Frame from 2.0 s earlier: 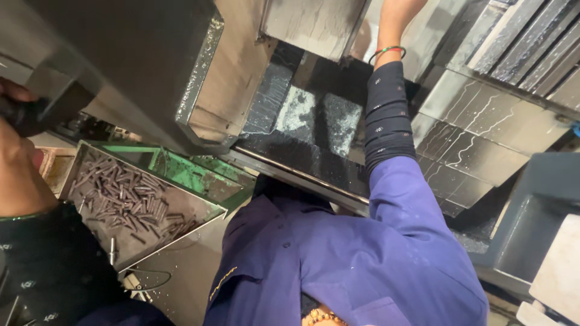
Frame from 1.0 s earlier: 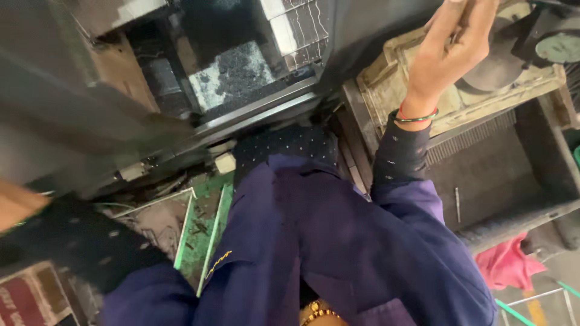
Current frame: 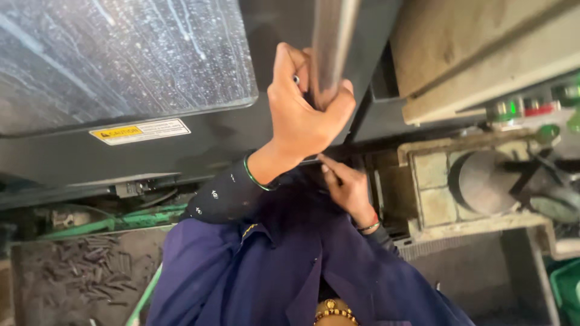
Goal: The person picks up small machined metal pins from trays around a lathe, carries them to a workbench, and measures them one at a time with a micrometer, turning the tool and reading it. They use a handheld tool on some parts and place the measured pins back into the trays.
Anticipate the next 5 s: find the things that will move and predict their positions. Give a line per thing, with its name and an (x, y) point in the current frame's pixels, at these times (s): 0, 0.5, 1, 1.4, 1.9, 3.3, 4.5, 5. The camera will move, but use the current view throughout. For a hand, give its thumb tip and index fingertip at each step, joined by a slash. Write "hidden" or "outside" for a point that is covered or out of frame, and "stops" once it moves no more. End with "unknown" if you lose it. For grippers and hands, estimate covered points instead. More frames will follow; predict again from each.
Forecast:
dark sliding lathe door with wet window and two labels: (181, 91) (185, 121) outside stops
small machined metal pin: (296, 80) (363, 53) (302, 275) outside outside outside outside outside
left hand: (347, 78)/(305, 78) (409, 63)/(367, 46) (170, 305)/(166, 313) outside outside outside outside outside
right hand: (325, 167)/(323, 156) (304, 174)/(302, 167) (193, 259)/(183, 247) outside outside outside outside outside

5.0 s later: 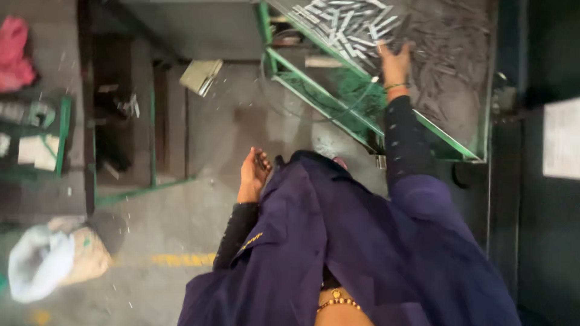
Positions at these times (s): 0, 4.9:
black-handled deburring tool: (384, 53) (359, 38)
left hand: (256, 136)/(264, 139) (423, 215)/(423, 213)
right hand: (374, 12)/(410, 9) outside

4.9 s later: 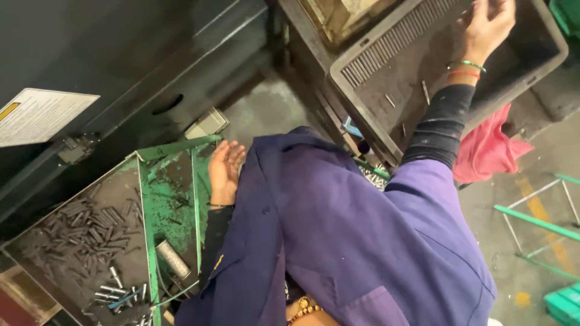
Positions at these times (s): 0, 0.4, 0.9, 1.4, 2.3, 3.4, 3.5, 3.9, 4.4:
left hand: (226, 139)/(226, 131) (237, 134)/(237, 127) (235, 145)/(236, 140) (209, 167)/(209, 162) outside outside outside outside outside
right hand: outside (396, 36)/(404, 23) (381, 44)/(387, 39) outside (198, 305)/(194, 297) outside outside outside outside

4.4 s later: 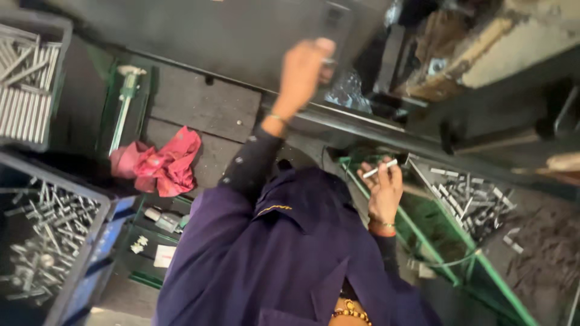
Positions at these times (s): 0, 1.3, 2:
grey sliding lathe door with bar handle and caution sticker: (236, 36) outside outside
shiny collared metal pin: (380, 168) (394, 114) (403, 84)
left hand: (326, 45)/(325, 60) outside outside
right hand: (384, 165)/(384, 157) (387, 112)/(388, 104) (399, 84)/(400, 78)

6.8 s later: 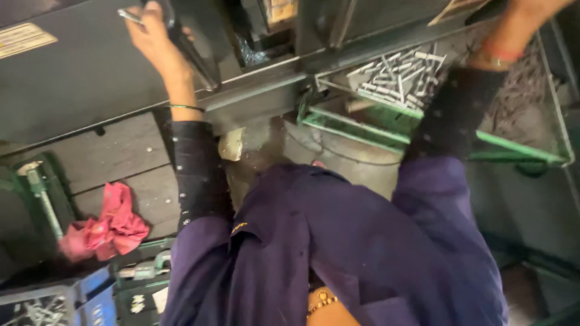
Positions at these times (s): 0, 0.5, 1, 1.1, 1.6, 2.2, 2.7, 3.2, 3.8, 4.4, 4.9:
grey sliding lathe door with bar handle and caution sticker: (91, 59) (158, 64) outside stops
black-handled deburring tool: hidden (463, 77) (463, 77) (479, 82) (383, 143) (378, 154) (385, 162) (386, 166) (393, 164) (387, 161) hidden
shiny collared metal pin: (130, 16) hidden hidden hidden (280, 94) (292, 111) (296, 117) (296, 123) (295, 125) (300, 130) (283, 146)

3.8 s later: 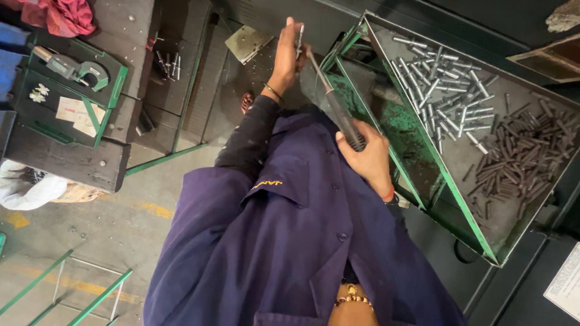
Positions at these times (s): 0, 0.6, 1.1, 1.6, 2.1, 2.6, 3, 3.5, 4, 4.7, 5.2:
shiny collared metal pin: (299, 41) (300, 52) (272, 53) (237, 71) (166, 24) (102, 28) outside outside (75, 26) (54, 50) (32, 46)
left hand: (290, 12)/(308, 18) (290, 21)/(309, 37) (284, 37)/(285, 44) (238, 54)/(240, 52) (165, 9)/(173, 8) (104, 35)/(109, 24) (48, 100)/(42, 98) (42, 174)/(20, 188) (82, 39)/(80, 30) (44, 78)/(53, 73) outside
right hand: (339, 134)/(348, 119) (341, 136)/(348, 126) (479, 83)/(526, 93) (481, 46)/(511, 56) (180, 34)/(176, 21) (91, 14)/(87, 7) outside outside (66, 17)/(65, 10) (64, 40)/(62, 33) (40, 32)/(37, 24)

